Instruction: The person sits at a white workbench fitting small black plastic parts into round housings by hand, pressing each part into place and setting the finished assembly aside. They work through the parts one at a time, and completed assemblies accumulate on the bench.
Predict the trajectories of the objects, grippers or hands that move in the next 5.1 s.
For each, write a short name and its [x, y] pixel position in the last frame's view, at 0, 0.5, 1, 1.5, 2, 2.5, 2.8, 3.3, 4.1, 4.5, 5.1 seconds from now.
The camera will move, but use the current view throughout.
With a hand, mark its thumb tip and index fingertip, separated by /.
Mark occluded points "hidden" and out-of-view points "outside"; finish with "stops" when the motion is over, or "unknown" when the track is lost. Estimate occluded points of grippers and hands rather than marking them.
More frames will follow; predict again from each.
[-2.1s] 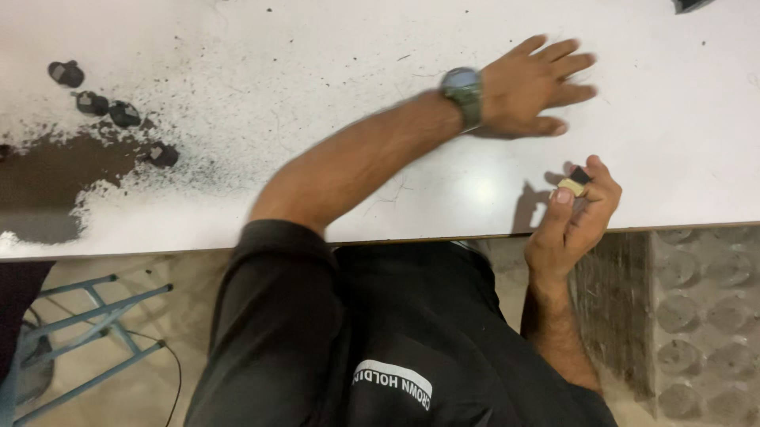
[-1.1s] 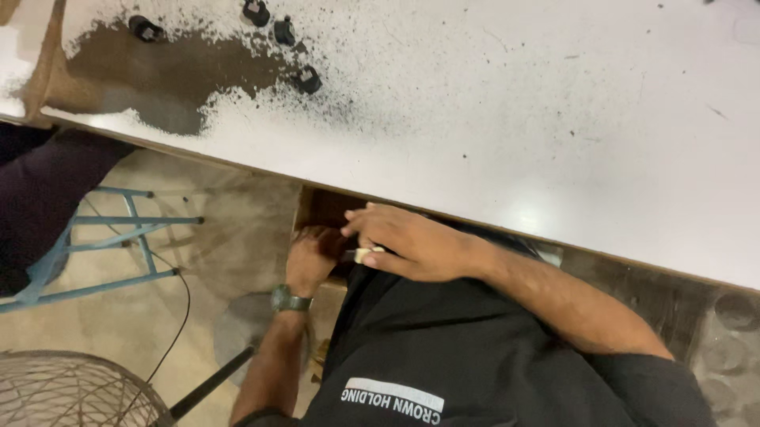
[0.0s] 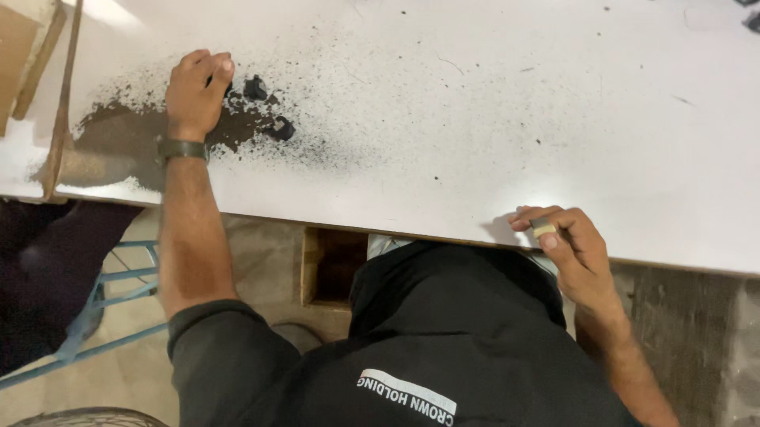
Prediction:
small knife with taped handle: [544, 229] [542, 235] [544, 226] [523, 217] [495, 219] [505, 221] [502, 221] [490, 257] [489, 262] stops
small black round coil: hidden hidden [468, 181] [478, 223] [474, 232] [482, 234] [480, 230] [479, 229] [478, 230] stops
small black round coil: [280, 128] [440, 152] [500, 179] stops
left hand: [239, 51]/[236, 42] [450, 167]/[445, 134] [469, 203]/[439, 186] [483, 235]/[474, 211] [472, 246]/[473, 228] [477, 251]/[475, 226] [444, 252]/[442, 246] [464, 241]/[462, 230] [459, 240]/[460, 236] stops
right hand: [544, 233]/[537, 232] [546, 239]/[538, 236] [546, 232]/[562, 225] [510, 250]/[512, 230] [473, 247]/[489, 228] [477, 244]/[495, 229] [476, 244]/[498, 233] [486, 254]/[497, 250] [480, 253]/[487, 251] [479, 252]/[485, 249] [476, 253]/[481, 247]

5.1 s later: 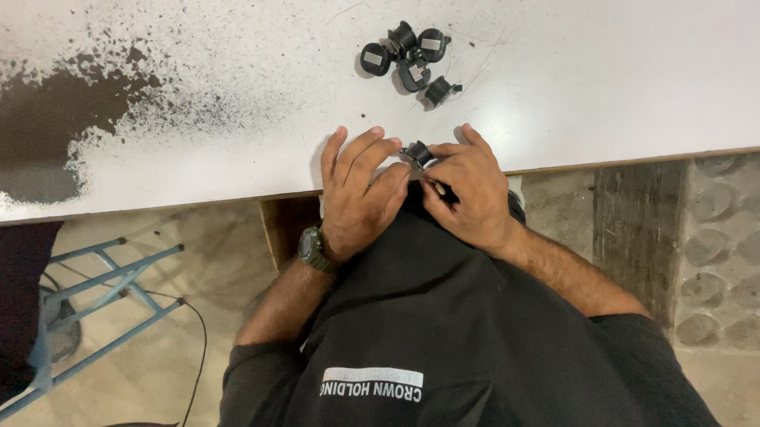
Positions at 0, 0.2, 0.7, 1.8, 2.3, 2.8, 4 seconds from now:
small knife with taped handle: [437, 187] [438, 188] [442, 187] [448, 124] [440, 138] [442, 140] [451, 190]
small black round coil: [418, 154] [417, 156] [419, 152] [423, 151] [426, 163] [420, 165] [431, 162]
left hand: [402, 172]/[402, 168] [405, 172]/[406, 173] [403, 168]/[401, 164] [406, 172]/[406, 135] [402, 172]/[405, 164] [400, 181]/[403, 177] [412, 179]/[407, 173]
right hand: [428, 180]/[431, 173] [426, 180]/[430, 173] [430, 180]/[436, 178] [438, 165]/[438, 143] [424, 179]/[434, 153] [420, 179]/[434, 156] [440, 185]/[441, 180]

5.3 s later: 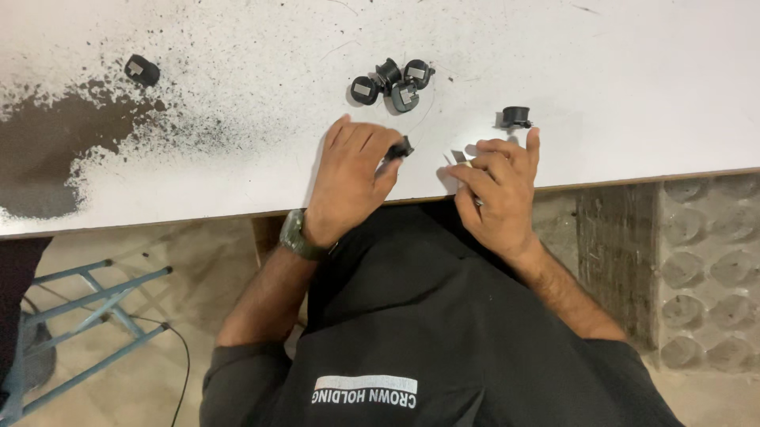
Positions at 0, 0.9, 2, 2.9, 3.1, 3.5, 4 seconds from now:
small knife with taped handle: [464, 163] [437, 152] [425, 206] [421, 208] [424, 193] [424, 162] [423, 167]
small black round coil: [399, 148] [410, 174] [406, 175] [402, 177] [405, 177] [408, 183] [405, 185]
left hand: [395, 164]/[397, 143] [393, 191]/[392, 187] [398, 190]/[396, 187] [389, 189]/[390, 184] [389, 194]/[387, 161] [380, 186]/[382, 174] [385, 199]/[385, 191]
right hand: [460, 181]/[450, 170] [412, 190]/[428, 162] [416, 199]/[420, 196] [411, 196]/[413, 200] [419, 195]/[418, 192] [408, 195]/[416, 171] [402, 199]/[417, 178]

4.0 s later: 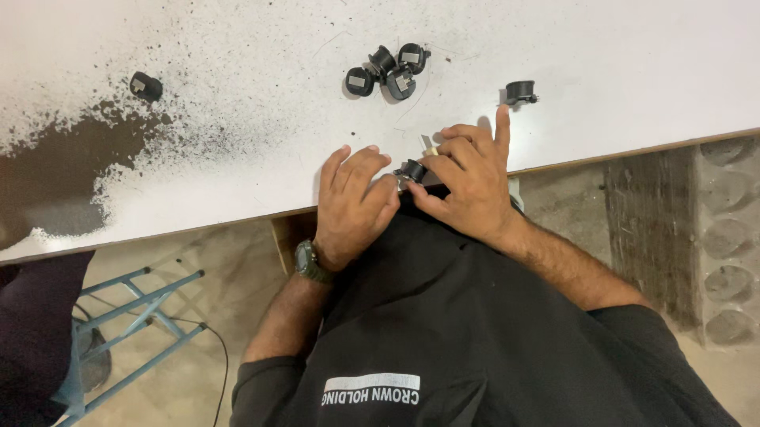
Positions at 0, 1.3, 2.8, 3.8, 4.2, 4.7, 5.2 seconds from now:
small knife with taped handle: [431, 151] [434, 194] [416, 138] [431, 186] [431, 184] [430, 187] [424, 188]
small black round coil: [413, 171] [413, 168] [468, 86] stops
small black round coil: [359, 82] [359, 82] [398, 161] stops
left hand: [394, 187]/[393, 179] [397, 183]/[390, 177] [366, 170]/[371, 149] [394, 180]/[390, 172] [394, 180]/[390, 173] [398, 172]/[393, 167] [391, 174]/[389, 169]
right hand: [412, 186]/[425, 163] [424, 189]/[424, 186] [404, 180]/[405, 152] [426, 185]/[423, 177] [425, 179]/[421, 174] [421, 179]/[419, 175] [419, 185]/[418, 186]

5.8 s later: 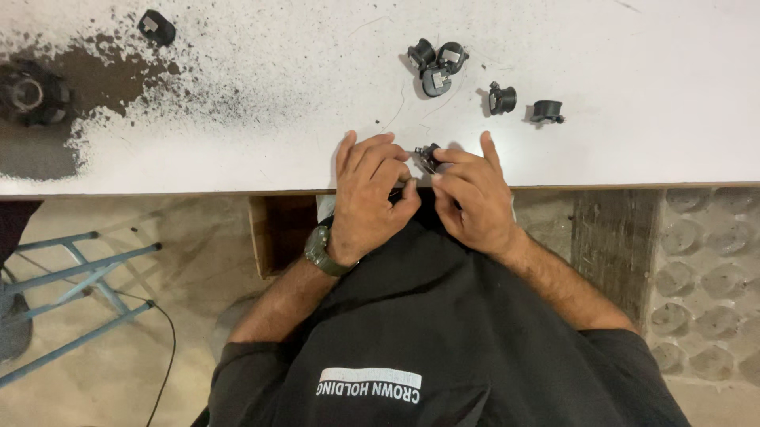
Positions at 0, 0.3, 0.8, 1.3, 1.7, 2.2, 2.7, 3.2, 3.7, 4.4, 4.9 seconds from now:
small knife with taped handle: [442, 180] [461, 139] [457, 173] [479, 140] [496, 162] [467, 182] [466, 180] [462, 180] [461, 181] [468, 133] [446, 143]
small black round coil: [429, 158] [434, 160] [433, 162] [432, 159] [425, 159] [426, 159] [427, 160] [429, 162] [430, 160] [435, 153] [444, 165]
left hand: [407, 181]/[407, 173] [412, 170]/[439, 135] [423, 178]/[426, 151] [424, 175]/[428, 147] [417, 175]/[422, 148] [418, 175]/[420, 148] [417, 175]/[422, 148] [419, 177]/[424, 149] [422, 178]/[424, 150] [421, 173]/[434, 153] [426, 189]/[433, 178]
right hand: [445, 179]/[442, 178] [440, 182]/[454, 154] [445, 192]/[451, 187] [447, 192]/[465, 151] [478, 180]/[486, 168] [461, 181]/[460, 173] [456, 176]/[455, 169] [457, 181]/[457, 170] [458, 183]/[460, 171] [449, 179]/[459, 146] [443, 184]/[451, 158]

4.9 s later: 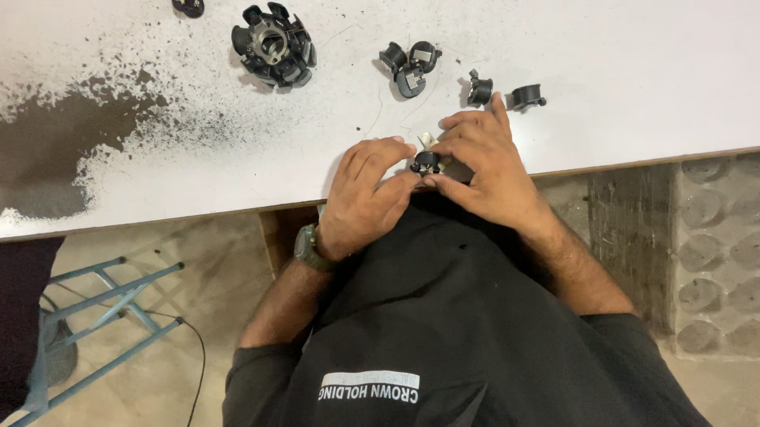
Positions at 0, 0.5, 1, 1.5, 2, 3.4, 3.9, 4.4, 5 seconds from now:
small knife with taped handle: [427, 140] [431, 147] [434, 146] [438, 146] [436, 145] [440, 196] [473, 138] [440, 135] [450, 141]
small black round coil: [480, 90] [480, 90] [480, 90] [480, 90] [480, 90] [480, 90] [479, 42] outside hidden
small black round coil: [426, 163] [426, 167] [422, 169] [421, 167] [421, 165] [419, 168] [501, 102] stops
small black round coil: [410, 82] [410, 82] [410, 82] [410, 82] [410, 82] [410, 82] [408, 81] [418, 153] [414, 152]
left hand: [411, 188]/[414, 177] [408, 183]/[414, 170] [401, 177]/[406, 166] [400, 193]/[398, 171] [394, 177]/[397, 171] [406, 180]/[400, 174] [430, 93]/[388, 71] [409, 173]/[395, 136] [402, 172]/[399, 163]
right hand: [429, 181]/[434, 154] [428, 184]/[432, 155] [419, 184]/[430, 158] [419, 182]/[434, 158] [418, 181]/[434, 159] [430, 190]/[431, 186] [475, 153]/[466, 145] [423, 172]/[431, 145] [434, 174]/[437, 156]

